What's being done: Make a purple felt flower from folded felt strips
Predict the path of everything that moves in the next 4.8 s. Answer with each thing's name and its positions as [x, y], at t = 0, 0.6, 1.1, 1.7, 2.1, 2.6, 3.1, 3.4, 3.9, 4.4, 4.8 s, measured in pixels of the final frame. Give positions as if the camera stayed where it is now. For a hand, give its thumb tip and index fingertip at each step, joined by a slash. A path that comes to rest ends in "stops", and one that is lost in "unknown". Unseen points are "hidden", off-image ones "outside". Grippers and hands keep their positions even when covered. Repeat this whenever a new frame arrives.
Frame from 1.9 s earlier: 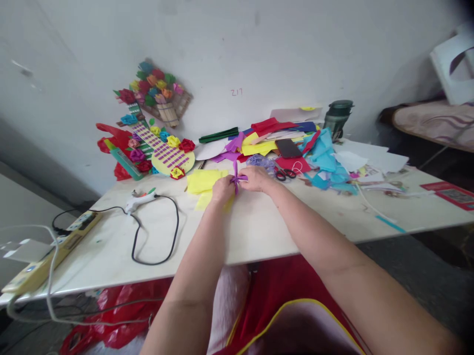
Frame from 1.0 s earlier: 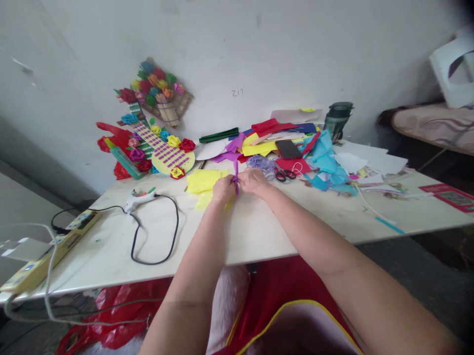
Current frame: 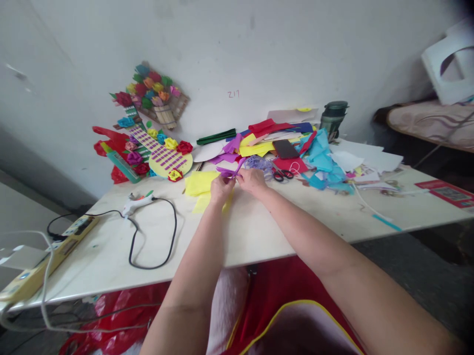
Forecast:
left hand: [234, 180]/[233, 179] [233, 174]/[226, 173] [227, 174]/[224, 174] [228, 177]/[226, 178] [228, 175]/[225, 176] [229, 178]/[225, 173] [231, 178]/[226, 175] [231, 178]/[226, 174] [231, 177]/[227, 173] [232, 177]/[227, 175] [233, 180]/[228, 178]

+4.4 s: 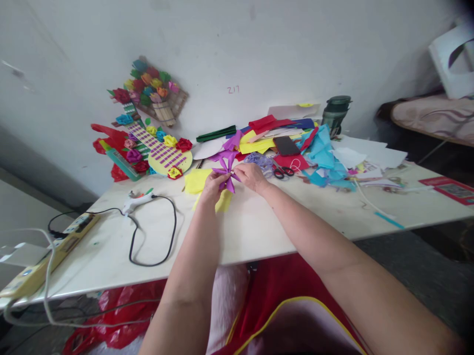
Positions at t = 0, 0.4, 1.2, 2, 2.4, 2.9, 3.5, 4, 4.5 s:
left hand: [231, 175]/[226, 173] [233, 177]/[228, 176] [224, 168]/[226, 174] [231, 172]/[227, 170] [231, 172]/[227, 168] [231, 179]/[236, 168] [230, 167]/[229, 174] [235, 174]/[231, 176] [234, 175]/[231, 177]
right hand: [236, 171]/[232, 175] [237, 174]/[231, 170] [235, 172]/[232, 174] [238, 173]/[230, 171] [240, 163]/[234, 162] [236, 161]/[239, 168] [238, 168]/[239, 170] [237, 167]/[240, 172] [241, 166]/[243, 166]

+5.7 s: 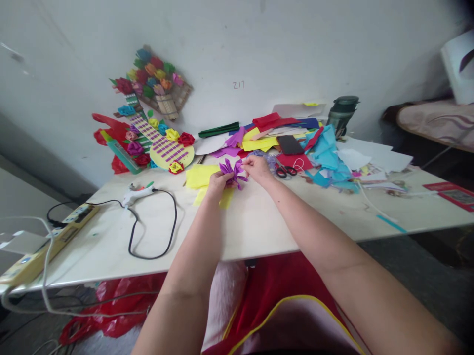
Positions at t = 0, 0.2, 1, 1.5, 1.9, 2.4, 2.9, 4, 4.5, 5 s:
right hand: [241, 167]/[242, 167] [240, 168]/[242, 165] [239, 170]/[240, 170] [238, 169]/[239, 170] [238, 170]/[237, 168] [238, 168]/[237, 167] [234, 172]/[232, 175] [238, 172]/[238, 172] [235, 174]/[235, 176] [243, 161]/[244, 161]

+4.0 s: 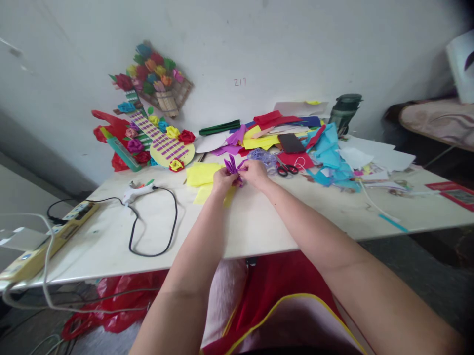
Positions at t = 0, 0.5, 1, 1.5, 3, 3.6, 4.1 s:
right hand: [239, 170]/[239, 170] [236, 172]/[236, 174] [245, 159]/[245, 159] [237, 167]/[240, 170] [240, 165]/[239, 165] [242, 163]/[245, 168] [241, 166]/[246, 170]

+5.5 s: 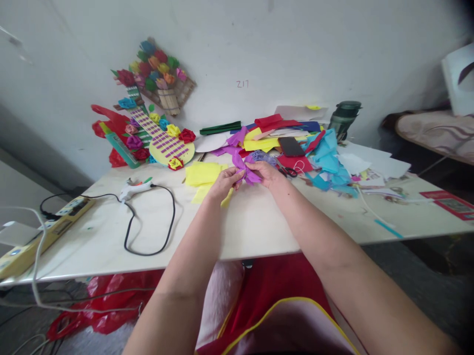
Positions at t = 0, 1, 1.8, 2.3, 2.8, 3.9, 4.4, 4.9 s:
purple felt flower: [245, 169] [241, 169] [241, 170] [242, 171] [244, 172] [245, 173] [243, 176] [241, 177]

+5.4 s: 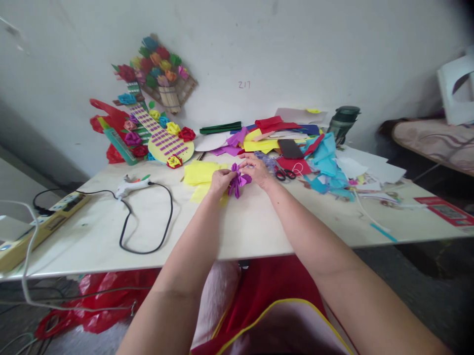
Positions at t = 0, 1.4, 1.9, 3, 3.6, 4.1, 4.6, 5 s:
left hand: [239, 172]/[233, 179] [242, 173]/[240, 174] [241, 176]/[239, 178] [241, 175]/[241, 179] [240, 177]/[240, 178] [244, 173]/[242, 172] stops
right hand: [241, 170]/[240, 171] [241, 167]/[241, 168] [241, 167]/[241, 169] [245, 173]/[249, 175] [242, 169]/[247, 173] unknown

